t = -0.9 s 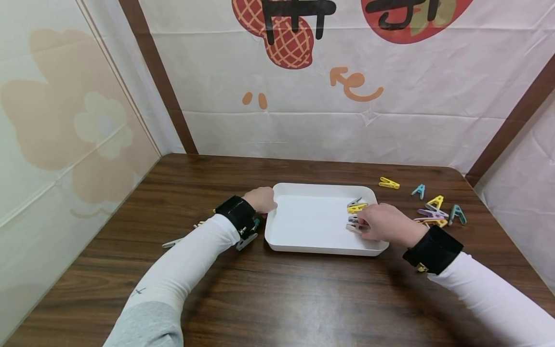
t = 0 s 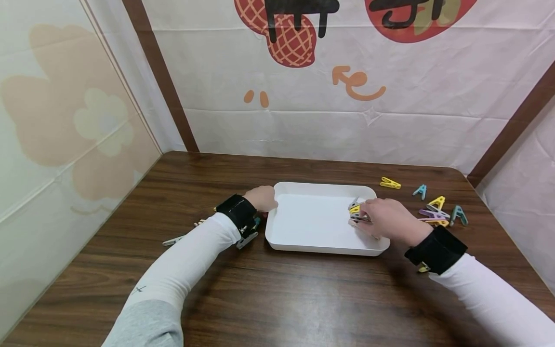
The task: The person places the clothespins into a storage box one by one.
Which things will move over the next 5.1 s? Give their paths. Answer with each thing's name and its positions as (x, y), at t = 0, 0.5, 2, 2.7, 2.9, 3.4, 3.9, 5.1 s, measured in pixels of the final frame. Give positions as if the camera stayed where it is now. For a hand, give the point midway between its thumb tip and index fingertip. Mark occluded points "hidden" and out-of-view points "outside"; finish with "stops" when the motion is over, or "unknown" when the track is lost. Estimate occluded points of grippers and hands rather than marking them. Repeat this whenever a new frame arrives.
yellow clothespin: (390, 183) hidden (385, 182) (384, 183) (385, 177) (373, 169) (349, 193) (352, 231)
right hand: (350, 223) (360, 196) (372, 182) (371, 185) (369, 179) (356, 172) (332, 198) (339, 237)

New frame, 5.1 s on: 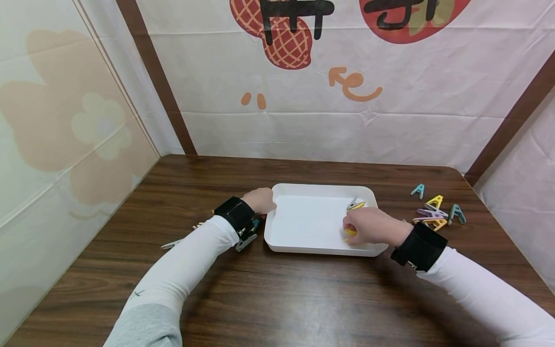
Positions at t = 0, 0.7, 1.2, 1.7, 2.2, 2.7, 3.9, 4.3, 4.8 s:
yellow clothespin: (350, 231) (356, 230) (358, 232) (364, 236) stops
light blue clothespin: (418, 190) (418, 190) (418, 190) (418, 190) (418, 190) (418, 190) (416, 186) (399, 173) (370, 167)
right hand: (338, 238) (343, 236) (344, 237) (341, 224) (366, 194) (401, 184) (407, 190) (391, 183) (363, 173)

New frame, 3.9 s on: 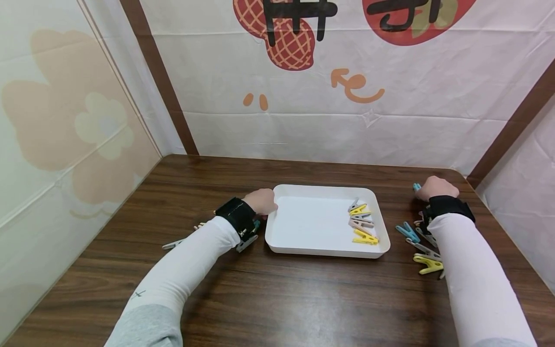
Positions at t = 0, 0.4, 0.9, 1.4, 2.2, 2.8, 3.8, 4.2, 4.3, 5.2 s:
light blue clothespin: (418, 188) (401, 175) (372, 168) (341, 186) (338, 200) stops
yellow clothespin: (437, 204) (437, 204) (437, 204) (437, 204) (437, 204) (437, 204) (437, 204) (437, 204) (437, 204) (428, 195)
right hand: (409, 192) (393, 185) (365, 174) (338, 189) (336, 202) (338, 196) (397, 193) (421, 198) (424, 199) (419, 201)

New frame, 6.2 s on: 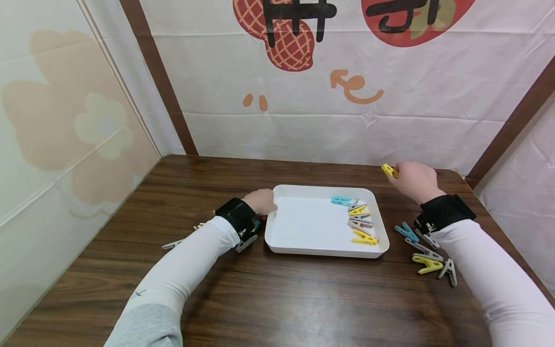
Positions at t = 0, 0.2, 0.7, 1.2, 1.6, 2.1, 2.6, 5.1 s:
yellow clothespin: (389, 171) (375, 172) (342, 193) (333, 209) (336, 209) stops
right hand: (381, 178) (367, 179) (333, 198) (327, 212) (331, 211) (331, 210) (346, 198) (416, 211)

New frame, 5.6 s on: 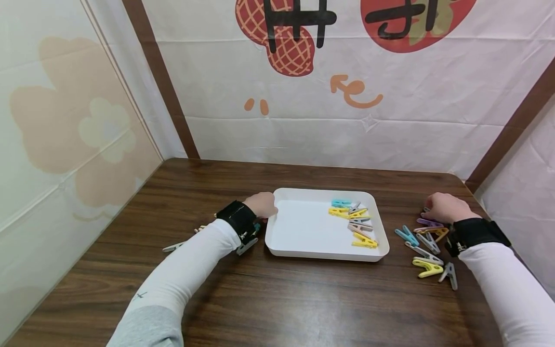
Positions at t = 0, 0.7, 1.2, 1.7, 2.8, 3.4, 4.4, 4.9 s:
gray clothespin: (426, 210) (403, 193) (371, 194) (338, 210) (335, 219) stops
right hand: (412, 214) (385, 197) (355, 200) (325, 216) (329, 219) (382, 194) unknown

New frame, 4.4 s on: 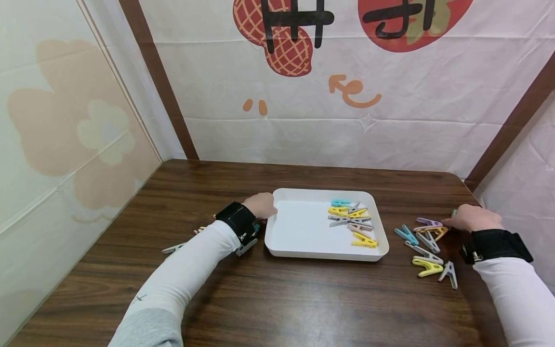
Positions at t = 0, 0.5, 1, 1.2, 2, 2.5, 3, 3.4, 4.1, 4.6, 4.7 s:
dark teal clothespin: hidden hidden hidden (439, 193) (358, 200) (339, 218) (334, 232) (340, 231) (344, 235) stops

